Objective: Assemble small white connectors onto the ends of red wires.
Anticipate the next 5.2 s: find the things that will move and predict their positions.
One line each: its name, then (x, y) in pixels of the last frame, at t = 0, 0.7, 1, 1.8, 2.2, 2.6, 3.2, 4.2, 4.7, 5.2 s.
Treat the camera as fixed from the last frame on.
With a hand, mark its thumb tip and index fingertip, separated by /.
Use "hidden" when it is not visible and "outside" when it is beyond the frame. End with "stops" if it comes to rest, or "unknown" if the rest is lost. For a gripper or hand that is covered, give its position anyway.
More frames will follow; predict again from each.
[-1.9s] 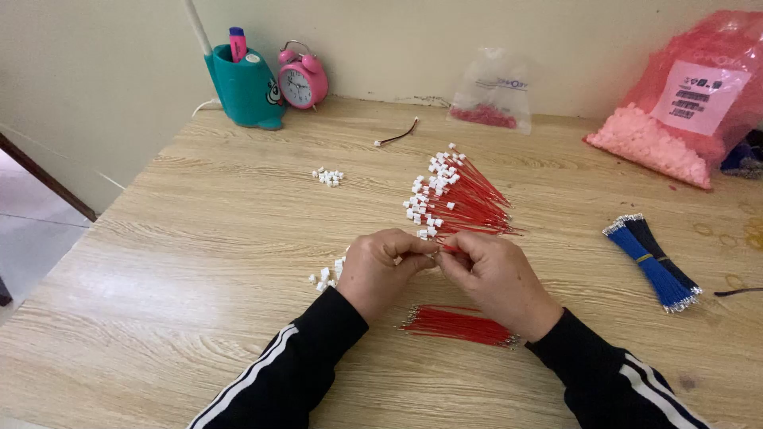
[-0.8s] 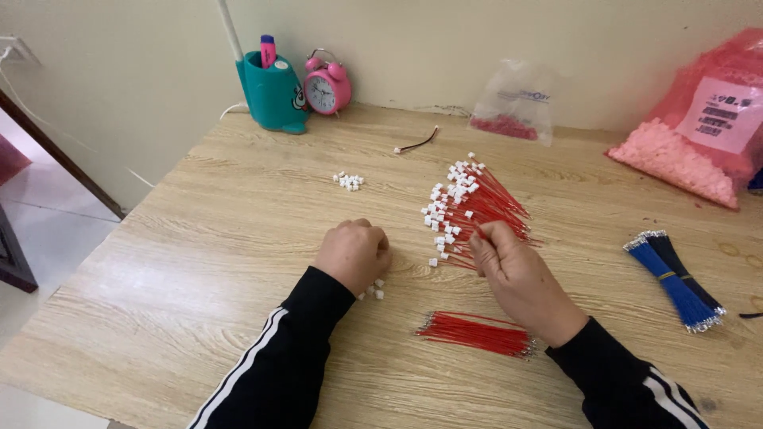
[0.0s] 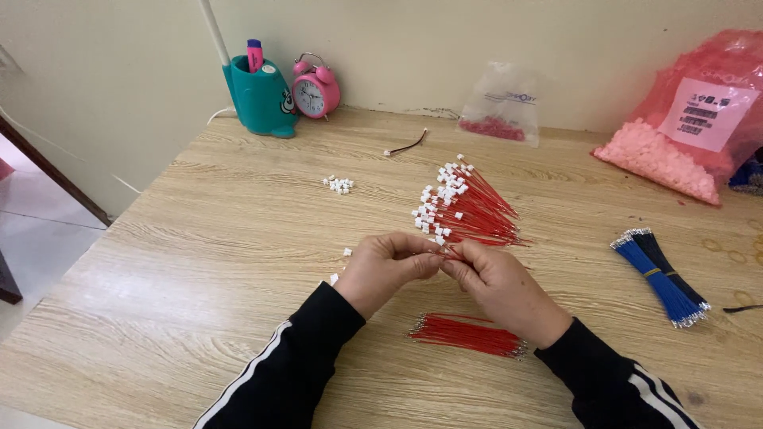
small bunch of red wires: (458, 255) (471, 252) (469, 252) (472, 256) (474, 257) (470, 260) (481, 226) (474, 230) (473, 244) (460, 246)
left hand: (441, 261)/(439, 247) (430, 253)/(434, 241) (424, 246)/(431, 238) (426, 247)/(434, 240) (429, 247)/(436, 241) (432, 250)/(436, 243) (441, 242)/(441, 236) (358, 233)/(357, 220) (347, 257)/(350, 249) (343, 241)/(342, 238)
right hand: (446, 262)/(449, 272) (451, 247)/(446, 248) (450, 249)/(445, 250) (453, 258)/(447, 257) (453, 257)/(451, 258) (452, 257)/(451, 260) (484, 225)/(474, 223) (476, 234)/(458, 230) (458, 245)/(456, 253) (457, 248)/(447, 255)

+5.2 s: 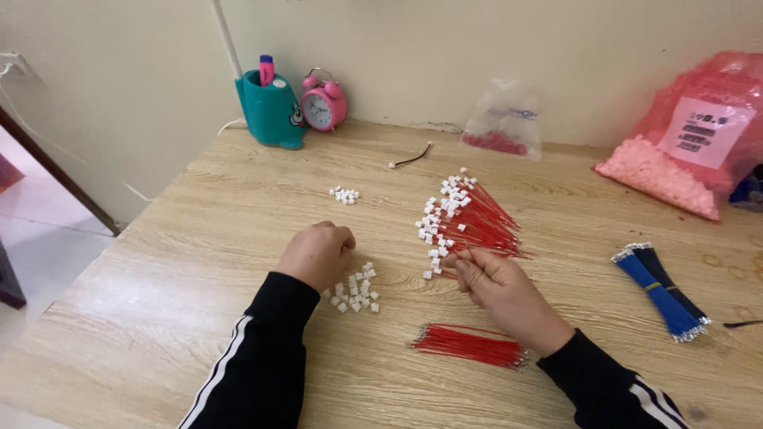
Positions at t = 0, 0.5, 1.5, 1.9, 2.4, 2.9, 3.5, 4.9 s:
small bunch of red wires: (463, 257) (462, 269) (473, 266) (475, 267) (472, 268) (473, 267) (474, 268) (487, 245)
small white connector: hidden (436, 255) (433, 259) (437, 261) (432, 259) (440, 268) (441, 269) (435, 278)
red wire: hidden hidden hidden hidden hidden (461, 268) (462, 269) (471, 297)
left hand: (347, 251)/(346, 248) (437, 260)/(432, 248) (429, 257)/(435, 247) (429, 260)/(435, 251) (437, 269)/(437, 246) (447, 278)/(448, 244) (446, 278)/(446, 238) (423, 253)/(436, 234)
right hand: (459, 259)/(449, 266) (449, 269)/(441, 278) (455, 265)/(453, 269) (457, 263)/(454, 266) (455, 264)/(451, 268) (457, 274)/(456, 275) (458, 275)/(461, 278) (486, 242)/(469, 249)

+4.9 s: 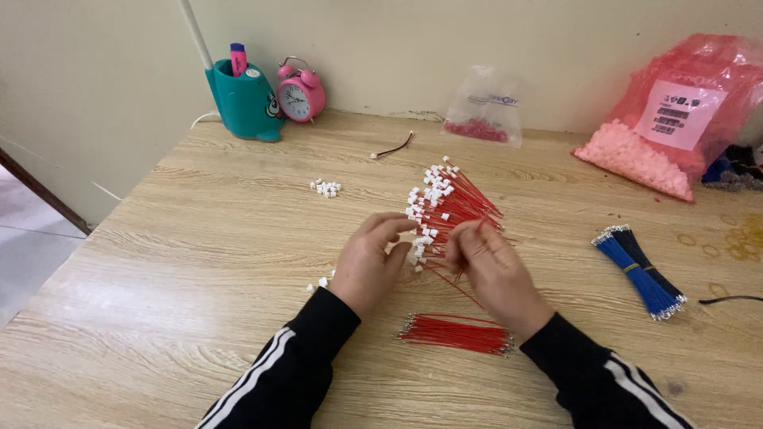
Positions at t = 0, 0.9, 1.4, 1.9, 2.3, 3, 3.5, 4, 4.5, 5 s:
small bunch of red wires: (470, 234) (441, 249) (436, 258) (439, 258) (438, 260) (441, 258) (449, 252) stops
left hand: (406, 244)/(418, 224) (351, 267)/(356, 249) (363, 305)/(365, 290) (372, 295)/(377, 279) (387, 272)/(383, 270) (421, 259)/(421, 255) (411, 250)/(420, 248) (406, 242)/(411, 247) (407, 245)/(410, 246) (410, 249)/(412, 248)
right hand: (468, 230)/(452, 238) (440, 258)/(437, 255) (435, 259)/(424, 260) (435, 261)/(427, 260) (434, 264)/(427, 263) (430, 261)/(424, 260) (438, 257)/(437, 260) (435, 261)/(435, 266) (435, 259)/(435, 264) (439, 262)/(441, 270)

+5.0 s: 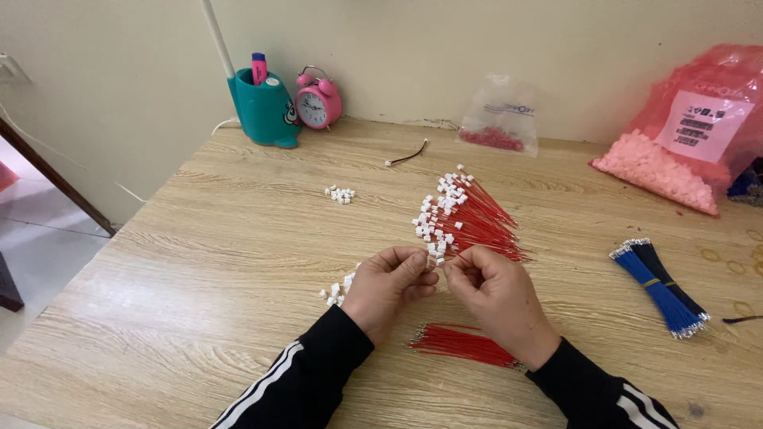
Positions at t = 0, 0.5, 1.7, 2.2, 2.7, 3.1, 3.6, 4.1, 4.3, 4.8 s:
small bunch of red wires: (463, 267) (462, 268) (499, 253) hidden hidden hidden hidden hidden hidden hidden
red wire: hidden hidden hidden (505, 274) (504, 275) (499, 277) (459, 258) (461, 258) (457, 261) (449, 263)
left hand: (422, 257)/(424, 257) (423, 258)/(426, 259) (316, 361)/(292, 400) unknown
right hand: (451, 272)/(453, 280) (451, 274)/(451, 275) (499, 260)/(488, 248) (528, 289)/(526, 286) (521, 292)/(511, 287) (512, 296)/(508, 295) (446, 267)/(443, 265) (452, 264)/(447, 264) (450, 266)/(445, 266) (443, 267)/(440, 269)

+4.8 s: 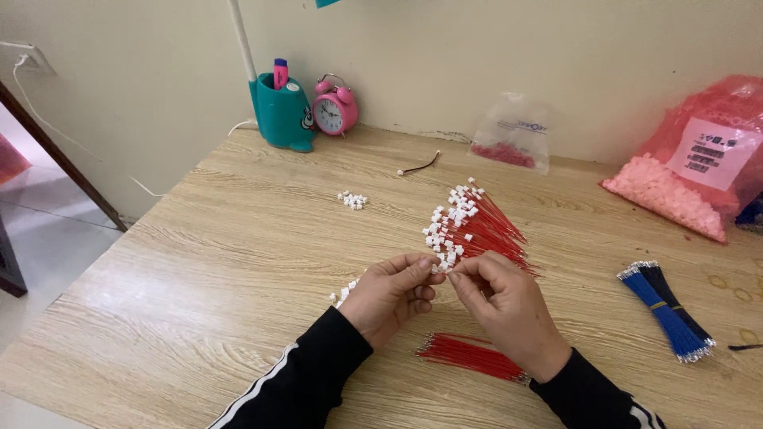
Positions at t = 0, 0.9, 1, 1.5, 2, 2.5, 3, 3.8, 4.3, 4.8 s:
bunch of red wires: hidden hidden hidden hidden (445, 351) (456, 315) (467, 291) (475, 279) stops
small white connector: (434, 268) (441, 276) (443, 278) (450, 270) (453, 274) (453, 274) hidden hidden hidden hidden
red wire: (459, 274) (461, 283) (461, 285) (478, 270) (497, 286) (497, 286) hidden hidden hidden hidden
left hand: (429, 263)/(435, 263) (432, 271)/(436, 274) (434, 273)/(438, 277) (428, 260)/(427, 248) (423, 320)/(431, 291) (414, 310)/(421, 290) (441, 309)/(442, 277) (387, 303)/(386, 285) (439, 278)/(442, 267) (450, 277)/(452, 273)
right hand: (453, 278)/(450, 280) (455, 283)/(454, 284) (453, 283)/(453, 284) (461, 271)/(460, 259) (452, 360)/(467, 346) (466, 322)/(470, 322) (471, 298)/(456, 297) (467, 286)/(461, 280) (467, 279)/(464, 283) (463, 283)/(460, 287)

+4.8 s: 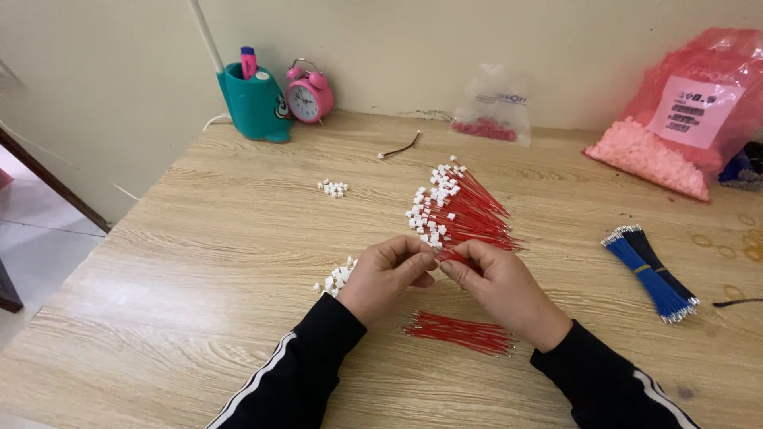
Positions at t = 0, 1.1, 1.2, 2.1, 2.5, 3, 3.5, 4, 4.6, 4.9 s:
bunch of red wires: (458, 257) (468, 251) (468, 251) (467, 257) (458, 262) (508, 214) (455, 249) (464, 258) stops
small white connector: (435, 256) (430, 256) (429, 253) (431, 259) (433, 259) (412, 256) (412, 256) hidden hidden hidden
small white connector: hidden hidden hidden hidden hidden hidden hidden (422, 243) (423, 257) (424, 259)
left hand: (431, 256)/(434, 252) (424, 252)/(432, 249) (422, 251)/(430, 247) (423, 252)/(434, 251) (432, 254)/(437, 252) (393, 243)/(391, 221) (319, 288)/(322, 284) (413, 245)/(420, 239) (415, 247)/(424, 252) (415, 250)/(425, 255)
right hand: (443, 261)/(441, 264) (446, 259)/(447, 255) (446, 260)/(447, 256) (445, 265)/(449, 263) (444, 263)/(444, 260) (504, 219)/(500, 211) (449, 258)/(446, 257) (443, 264)/(440, 266) (441, 264)/(437, 261) (440, 266)/(441, 265)

